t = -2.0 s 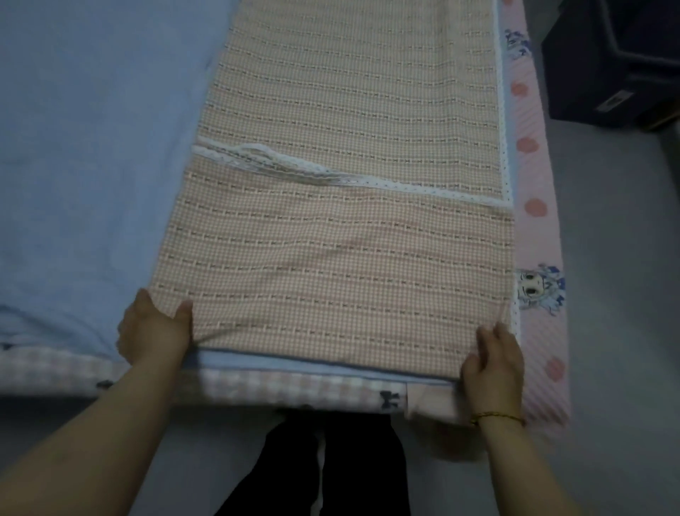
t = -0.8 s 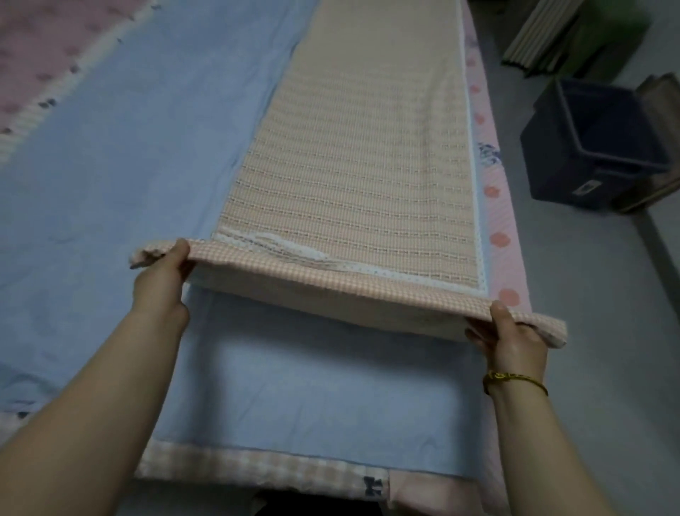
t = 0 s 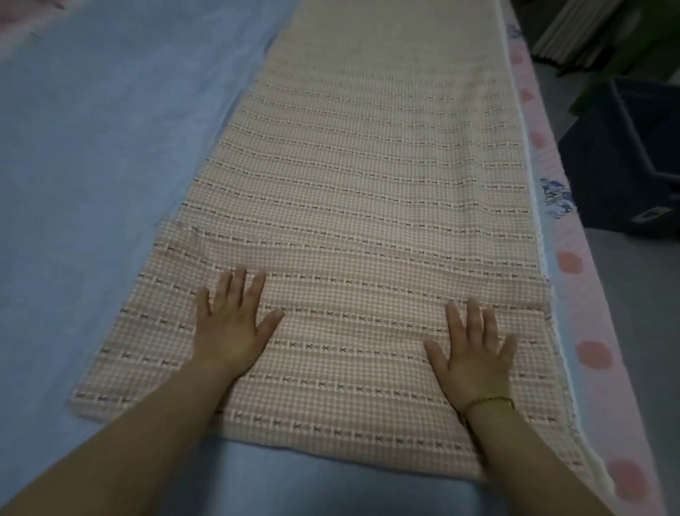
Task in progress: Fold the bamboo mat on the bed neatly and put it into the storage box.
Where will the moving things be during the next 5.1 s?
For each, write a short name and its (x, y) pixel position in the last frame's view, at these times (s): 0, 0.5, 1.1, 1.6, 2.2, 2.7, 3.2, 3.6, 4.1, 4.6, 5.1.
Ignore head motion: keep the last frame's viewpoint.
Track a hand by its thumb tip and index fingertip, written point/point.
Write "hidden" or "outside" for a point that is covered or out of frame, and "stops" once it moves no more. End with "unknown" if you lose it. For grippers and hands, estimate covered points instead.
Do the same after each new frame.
beige and pink checked mat with lace trim: (367, 223) (366, 228) (383, 213) (383, 213) (383, 213) (383, 213) (383, 213) (350, 245) (365, 241) (390, 124) (379, 138)
left hand: (286, 308)/(259, 263) (237, 229)/(231, 229) (265, 300)/(241, 268) (265, 395)/(232, 364) outside/(344, 499) (340, 413)/(276, 453) (331, 432)/(285, 455) (389, 445)/(361, 454) (431, 431)/(399, 434) (475, 148)/(426, 149) (441, 122)/(422, 148)
right hand: (432, 337)/(454, 296) (474, 271)/(481, 269) (457, 321)/(478, 292) (500, 446)/(488, 360) outside/(490, 415) (513, 374)/(457, 336) (370, 345)/(327, 313) (259, 473)/(178, 424) (219, 381)/(182, 372) (284, 108)/(234, 83) (337, 96)/(316, 79)

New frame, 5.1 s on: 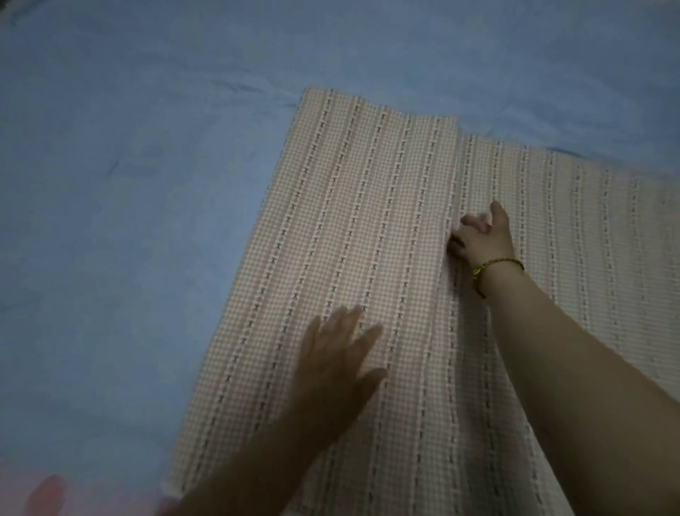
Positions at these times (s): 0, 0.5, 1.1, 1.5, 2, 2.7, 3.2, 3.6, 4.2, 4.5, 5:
beige and pink checked mat with lace trim: (457, 319) (452, 312) (452, 312) (454, 309) (548, 336) (585, 356) (579, 347) (592, 351) (589, 343) (628, 366) (675, 377)
left hand: (383, 351)/(369, 336) (295, 326)/(266, 318) (227, 352)/(227, 318) (217, 361)/(187, 302) (490, 492)/(498, 414) (667, 501)/(652, 461) outside/(602, 476) outside (572, 359)/(494, 293) (532, 381)/(469, 350) (529, 468)/(468, 422)
right hand: (453, 227)/(485, 203) (412, 304)/(431, 260) (255, 213)/(274, 155) (290, 177)/(289, 141) (514, 205)/(519, 135) (606, 259)/(628, 219) (609, 287)/(630, 253) (644, 270)/(656, 229) (614, 245)/(611, 243) (636, 367)/(653, 340) outside

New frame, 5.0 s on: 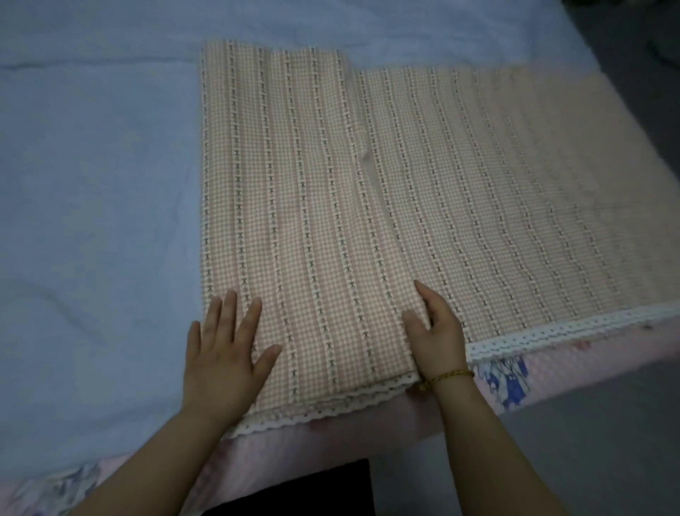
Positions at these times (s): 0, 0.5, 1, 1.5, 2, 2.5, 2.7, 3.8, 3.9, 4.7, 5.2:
beige and pink checked mat with lace trim: (398, 218) (387, 214) (368, 188) (354, 174) (351, 201) (507, 178) (546, 174) (540, 195) (535, 193) (522, 194) (576, 185)
left hand: (280, 327)/(253, 318) (274, 283)/(246, 233) (279, 213)/(240, 209) (241, 250)/(187, 233) (221, 264)/(209, 241) (488, 181)/(452, 141) (571, 175)/(526, 157) (485, 244)/(436, 253) (485, 251)/(437, 256) (429, 277)/(401, 255) (515, 235)/(516, 216)
right hand: (406, 312)/(410, 283) (376, 228)/(390, 223) (350, 128)/(354, 117) (191, 158)/(214, 96) (217, 151)/(204, 98) (412, 64)/(411, 1) (481, 62)/(487, 5) (541, 207)/(546, 180) (540, 214)/(546, 190) (388, 193)/(376, 143) (473, 137)/(451, 91)

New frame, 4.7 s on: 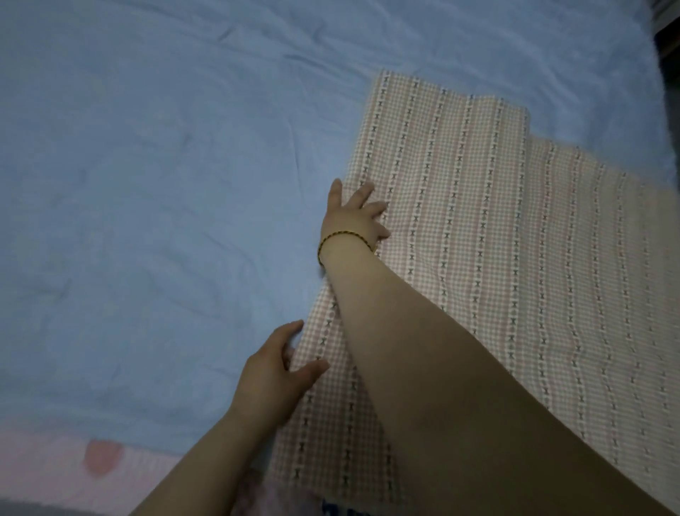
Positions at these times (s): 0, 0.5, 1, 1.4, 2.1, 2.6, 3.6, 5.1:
beige and pink checked mat with lace trim: (483, 303) (538, 325) (655, 341) (609, 342) (606, 348) (607, 334) (469, 266) (423, 275)
left hand: (322, 354)/(307, 314) (407, 362)/(414, 340) outside (672, 467)/(637, 428) (561, 302)/(559, 319) (572, 245)/(556, 224) (339, 85)/(334, 53) (467, 355)/(444, 301)
right hand: (336, 237)/(344, 177) (438, 214)/(431, 149) outside outside (620, 380)/(624, 351) (514, 433)/(545, 375) (290, 418)/(306, 304) outside

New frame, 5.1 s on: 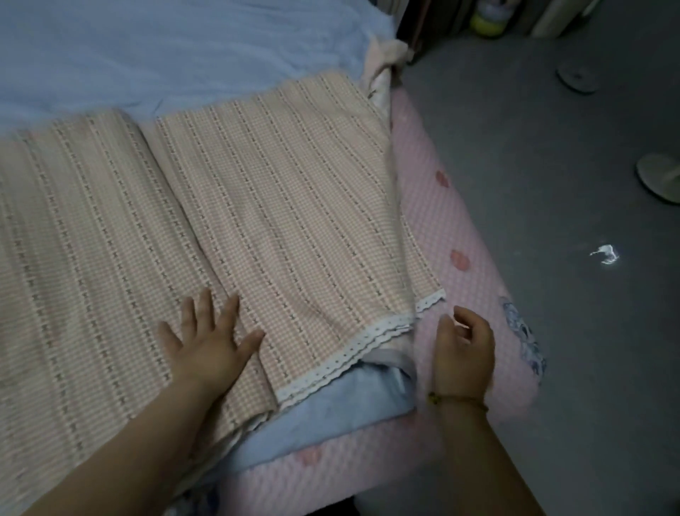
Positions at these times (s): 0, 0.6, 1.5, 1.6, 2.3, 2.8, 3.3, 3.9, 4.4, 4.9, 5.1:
beige and pink checked mat with lace trim: (186, 271) (192, 263) (132, 279) (125, 275) (164, 276) (164, 276) (164, 276) (164, 276) (130, 277) (207, 258) (203, 260)
light blue bed sheet: (159, 64) (159, 64) (49, 37) (73, 43) (363, 168) (376, 167) (173, 64) stops
left hand: (262, 320)/(232, 284) (261, 328)/(232, 284) (156, 301)/(137, 282) (178, 274)/(144, 255) (284, 316)/(253, 281) (299, 304)/(257, 294) (227, 298)/(212, 280) (31, 332)/(0, 303) (92, 320)/(73, 288) (187, 343)/(169, 306) (166, 348)/(127, 320)
right hand: (445, 306)/(451, 300) (417, 263)/(418, 262) (255, 254)/(275, 253) (309, 285)/(341, 263) (509, 251)/(496, 238) (470, 270)/(494, 238) (363, 273)/(371, 244) (100, 314)/(127, 252) (257, 222)/(239, 217) (449, 258)/(479, 231) (372, 270)/(389, 225)

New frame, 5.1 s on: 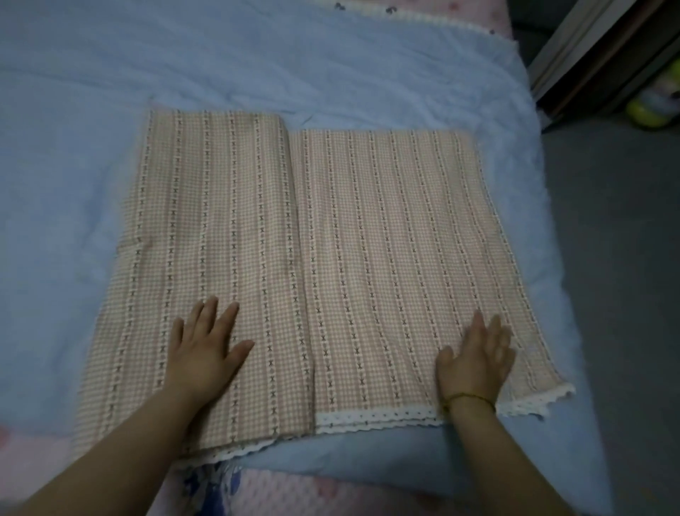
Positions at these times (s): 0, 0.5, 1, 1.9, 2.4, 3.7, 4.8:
beige and pink checked mat with lace trim: (308, 271) (315, 272) (277, 265) (429, 274) (428, 276) (394, 254) (375, 233)
left hand: (258, 336)/(233, 294) (133, 279)/(106, 268) (144, 215)/(136, 185) (451, 205)/(437, 174) (464, 267)/(424, 234) (435, 306)/(423, 301) (367, 205)/(359, 191)
right hand: (451, 342)/(484, 307) (112, 379)/(163, 326) (102, 366)/(121, 313) (473, 337)/(479, 300) (477, 343)/(479, 310) (464, 319)/(455, 318) (399, 157)/(398, 152)

